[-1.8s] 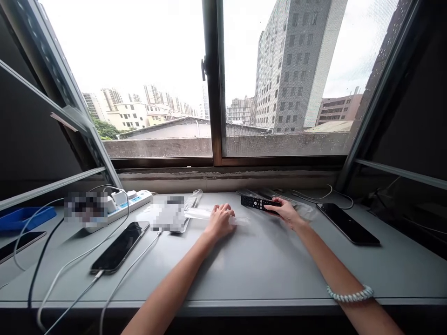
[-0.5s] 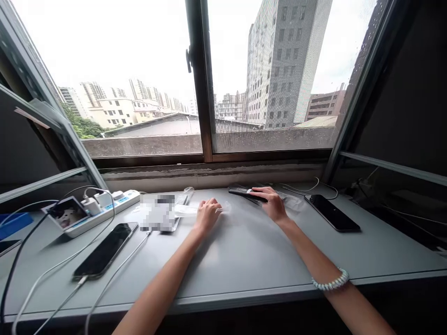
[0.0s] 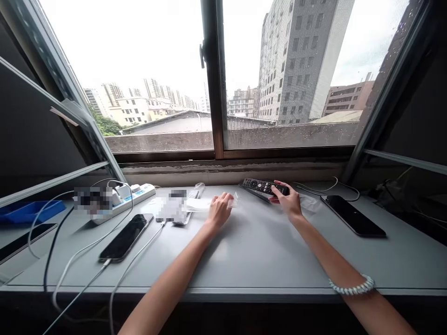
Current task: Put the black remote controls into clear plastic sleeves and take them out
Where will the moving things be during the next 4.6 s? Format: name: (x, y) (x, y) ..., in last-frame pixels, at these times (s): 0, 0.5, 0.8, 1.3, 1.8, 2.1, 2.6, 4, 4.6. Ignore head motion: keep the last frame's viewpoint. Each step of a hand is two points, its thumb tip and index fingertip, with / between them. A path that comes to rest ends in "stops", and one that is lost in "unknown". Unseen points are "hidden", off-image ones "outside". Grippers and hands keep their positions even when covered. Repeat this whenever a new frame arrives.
black remote control: (265, 188) (264, 184) (259, 188) (257, 183) (270, 178) (269, 183) (268, 186) (257, 182) (258, 178)
left hand: (229, 203)/(233, 202) (230, 205)/(233, 202) (229, 203)/(233, 205) (227, 203)/(231, 202) (229, 202)/(234, 202) (229, 205)/(234, 200) (232, 206)/(236, 208) (228, 205)/(232, 204) (243, 207)/(236, 199)
right hand: (272, 186)/(273, 181) (273, 191)/(267, 187) (275, 196)/(261, 195) (275, 192)/(262, 194) (278, 181)/(280, 176) (285, 181)/(284, 180) (279, 184)/(279, 181) (274, 193)/(262, 198) (279, 191)/(265, 197)

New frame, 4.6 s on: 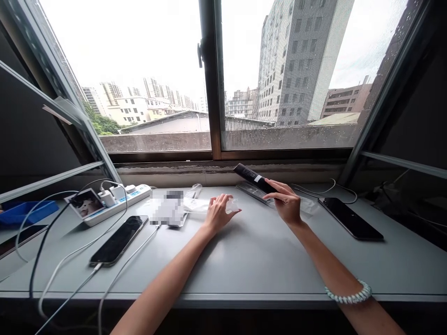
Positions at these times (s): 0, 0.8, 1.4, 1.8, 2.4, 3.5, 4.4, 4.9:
black remote control: (256, 180) (266, 182) (265, 185) (266, 177) (256, 183) (264, 200) (261, 187) (262, 184)
left hand: (240, 210)/(233, 201) (238, 208)/(234, 201) (232, 207)/(233, 201) (228, 202)/(230, 200) (230, 197)/(228, 193) (231, 207)/(231, 202) (224, 201)/(225, 205) (223, 204)/(231, 205)
right hand: (277, 193)/(263, 199) (274, 185)/(274, 182) (273, 184)/(274, 179) (271, 188)/(269, 183) (267, 194)/(260, 196) (282, 187)/(275, 188) (266, 192)/(271, 189) (267, 191)/(267, 192)

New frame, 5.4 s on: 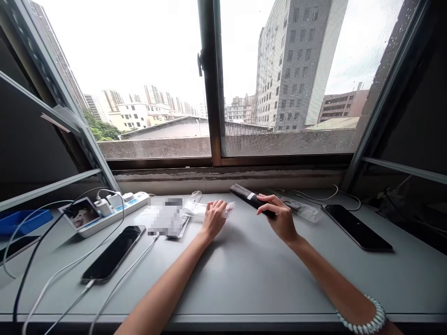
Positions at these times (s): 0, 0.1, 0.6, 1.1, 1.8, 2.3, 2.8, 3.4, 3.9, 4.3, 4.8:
black remote control: (253, 199) (251, 201) (252, 199) (255, 199) (262, 200) (263, 199) (261, 202) (265, 195) stops
clear plastic sleeve: (207, 210) (207, 210) (206, 209) (208, 213) (205, 216) (207, 215) (203, 218) (205, 221) (205, 221) (203, 220) (201, 218)
left hand: (230, 208)/(229, 211) (230, 208)/(230, 208) (224, 210)/(227, 213) (233, 213)/(228, 209) (231, 210)/(229, 206) (230, 212)/(228, 217) (226, 209)/(226, 218) (233, 216)/(230, 214) (236, 224)/(229, 217) (234, 219)/(227, 215) (226, 213)/(225, 213)
right hand: (267, 209)/(257, 215) (268, 210)/(255, 218) (270, 205)/(259, 211) (268, 198)/(268, 199) (269, 202)/(274, 201) (271, 199)/(269, 202) (266, 205)/(267, 204) (268, 204)/(269, 193) (269, 203)/(270, 191) (267, 203)/(268, 194) (267, 203)/(265, 192)

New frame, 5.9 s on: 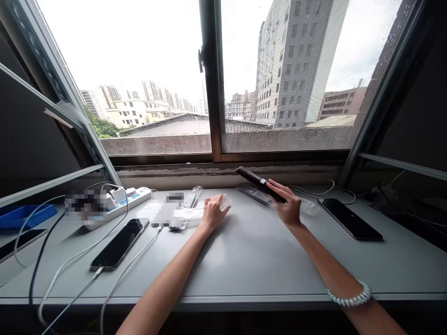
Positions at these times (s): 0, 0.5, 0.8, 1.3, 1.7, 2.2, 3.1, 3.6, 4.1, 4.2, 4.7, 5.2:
black remote control: (261, 184) (256, 194) (252, 202) (251, 208) (243, 214) (253, 200) (239, 209) (229, 221) (223, 218) (226, 218) (234, 204) (240, 205)
clear plastic sleeve: (203, 210) (204, 208) (204, 211) (204, 217) (216, 216) (228, 202) (234, 210) (239, 220) (232, 215) (235, 217) (240, 205) (244, 208)
left hand: (229, 206)/(225, 200) (232, 205)/(228, 199) (235, 208)/(230, 203) (242, 220)/(236, 210) (250, 220)/(249, 203) (239, 210)/(236, 195) (243, 217)/(242, 201) (253, 226)/(254, 209) (246, 217)/(245, 204) (250, 221)/(249, 206) (220, 200)/(212, 193) (199, 207)/(195, 202)
right hand: (271, 193)/(267, 184) (272, 191)/(266, 189) (265, 196)/(259, 195) (257, 203)/(253, 202) (250, 211)/(245, 201) (266, 193)/(256, 192) (260, 208)/(256, 210) (254, 219)/(262, 220) (264, 198)/(252, 204) (257, 205)/(249, 213) (256, 201)/(252, 211) (253, 209)/(262, 221)

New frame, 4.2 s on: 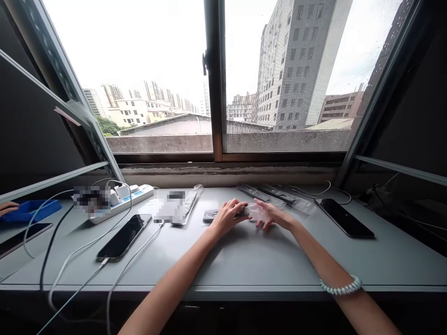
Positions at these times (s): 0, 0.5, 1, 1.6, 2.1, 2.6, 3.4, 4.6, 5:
black remote control: (226, 215) (234, 202) (239, 203) (238, 208) (239, 209) (239, 209) (242, 211) stops
clear plastic sleeve: (235, 214) (240, 203) (243, 206) (241, 211) (242, 214) (242, 214) (247, 215) (241, 211) (240, 213)
black remote in clear sleeve: (189, 207) (189, 207) (186, 208) (207, 213) (224, 214) (228, 213) (233, 219) (246, 221) (244, 223)
black remote in clear sleeve: (254, 194) (254, 194) (254, 194) (254, 194) (254, 194) (256, 201) (246, 200) (244, 201) (243, 203)
black remote in clear sleeve: (284, 196) (284, 196) (284, 196) (284, 196) (284, 196) (284, 196) (272, 193) (247, 193) (241, 194)
left hand: (248, 218)/(248, 204) (220, 197)/(213, 191) (200, 204)/(196, 199) (213, 208)/(206, 202) (224, 205)/(218, 197) (226, 204)/(219, 197) (226, 218)/(238, 203) (252, 229)/(240, 198) (246, 229)/(240, 199)
right hand: (256, 202)/(248, 211) (254, 198)/(250, 208) (252, 206)/(260, 218) (249, 210)/(245, 209) (262, 207)/(260, 197) (255, 207)/(254, 203) (275, 199)/(270, 195) (251, 217)/(247, 203) (248, 212)/(239, 200)

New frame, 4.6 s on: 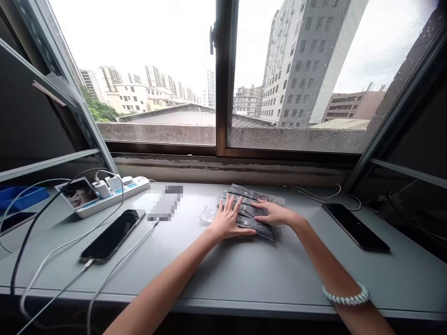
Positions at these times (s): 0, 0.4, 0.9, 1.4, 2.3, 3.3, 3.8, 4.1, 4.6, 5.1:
black remote in clear sleeve: (249, 224) (247, 226) (247, 224) (248, 223) (250, 225) (243, 216) (242, 216) (243, 216) (242, 220) (239, 218)
black remote in clear sleeve: (251, 194) (245, 194) (244, 194) (244, 193) (241, 192) stops
left hand: (256, 234)/(242, 198) (249, 232)/(243, 199) (246, 213)/(231, 195) (246, 211)/(234, 196) (252, 217)/(243, 200) (236, 202)/(227, 193) (227, 198)/(222, 189) (226, 199)/(224, 191) (256, 223)/(258, 207) (246, 216)/(239, 200)
right hand: (254, 219)/(250, 203) (250, 213)/(242, 200) (252, 205)/(252, 206) (248, 203)/(246, 197) (253, 199)/(250, 193) (261, 199)/(256, 199) (259, 200)/(262, 208) (257, 199)/(262, 208) (259, 197)/(261, 206) (261, 199)/(260, 199)

